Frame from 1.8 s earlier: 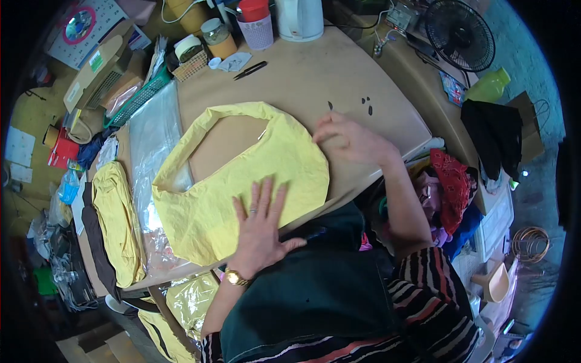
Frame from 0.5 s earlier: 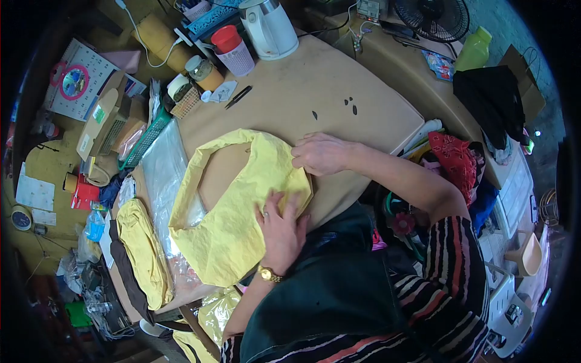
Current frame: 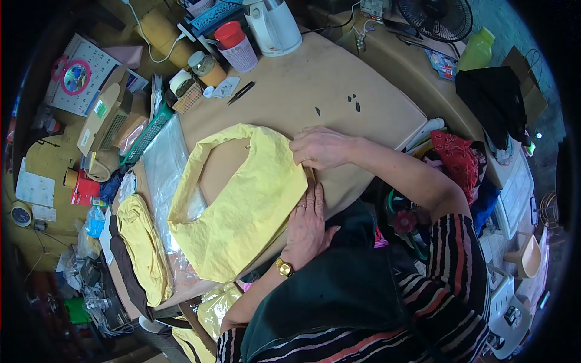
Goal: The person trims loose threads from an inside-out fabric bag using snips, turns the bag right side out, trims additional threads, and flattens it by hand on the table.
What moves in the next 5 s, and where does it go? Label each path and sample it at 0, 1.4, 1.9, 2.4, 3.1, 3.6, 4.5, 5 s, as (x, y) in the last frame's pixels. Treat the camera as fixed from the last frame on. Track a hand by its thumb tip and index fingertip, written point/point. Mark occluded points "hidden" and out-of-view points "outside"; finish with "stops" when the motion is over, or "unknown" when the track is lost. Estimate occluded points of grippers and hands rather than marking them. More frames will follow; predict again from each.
left hand: (336, 226)/(318, 182) (295, 233)/(264, 196) (298, 237)/(281, 214) (328, 237)/(309, 193) (241, 235)/(214, 222) (227, 228)/(209, 212) (172, 214)/(184, 197) (258, 216)/(240, 195)
right hand: (307, 164)/(301, 164) (306, 183)/(297, 170) (309, 176)/(306, 176) (303, 174)/(301, 171) (266, 204)/(259, 170) (269, 183)/(274, 142) (291, 108)/(271, 125) (244, 170)/(241, 162)

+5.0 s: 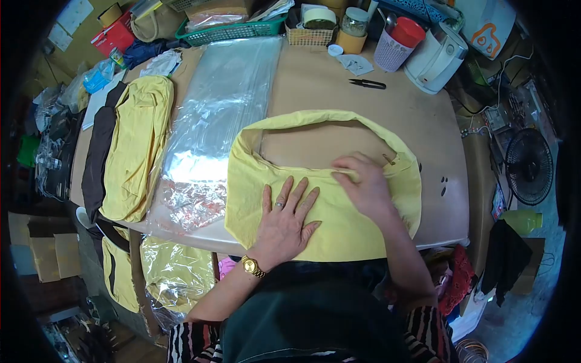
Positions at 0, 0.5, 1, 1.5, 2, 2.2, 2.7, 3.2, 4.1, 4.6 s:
yellow fabric shoulder bag: (320, 198) (315, 199) (324, 199) (319, 193) (310, 202) (309, 204) (307, 203) (306, 206) (311, 203) (311, 203)
black thread snips: (368, 83) (368, 83) (368, 83) (372, 79) (309, 161) (302, 171) (310, 154) (301, 169) (320, 157) (315, 156)
left hand: (318, 223)/(316, 189) (317, 223)/(314, 188) (308, 199)/(310, 177) (292, 165)/(290, 162) (290, 167)/(287, 166) (292, 166)/(286, 168) (290, 166)/(285, 169) (290, 164)/(287, 166) (297, 159)/(290, 159) (297, 156)/(288, 159)
right hand: (340, 170)/(341, 157) (312, 171)/(314, 171) (382, 92)/(383, 91) (374, 85)/(372, 79) (303, 170)/(298, 157) (306, 168)/(298, 164) (305, 157)/(303, 151) (303, 163)/(301, 159) (313, 165)/(315, 147) (313, 166)/(319, 149)

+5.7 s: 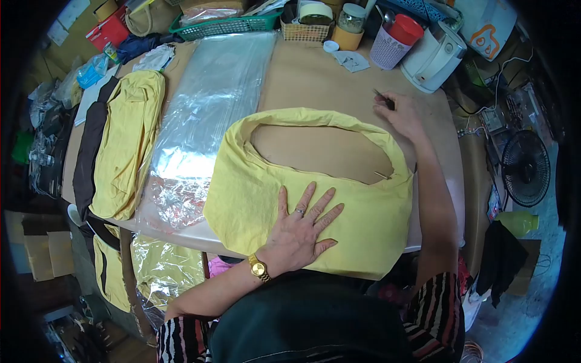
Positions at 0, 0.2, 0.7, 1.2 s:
yellow fabric shoulder bag: (309, 203) (308, 199) (313, 195) (321, 198)
left hand: (334, 244)/(344, 206) (339, 237)/(342, 199) (282, 202)/(264, 160) (263, 259)/(280, 227)
right hand: (382, 109)/(384, 99) (371, 125)/(378, 98) (341, 208)/(357, 173) (357, 217)/(369, 185)

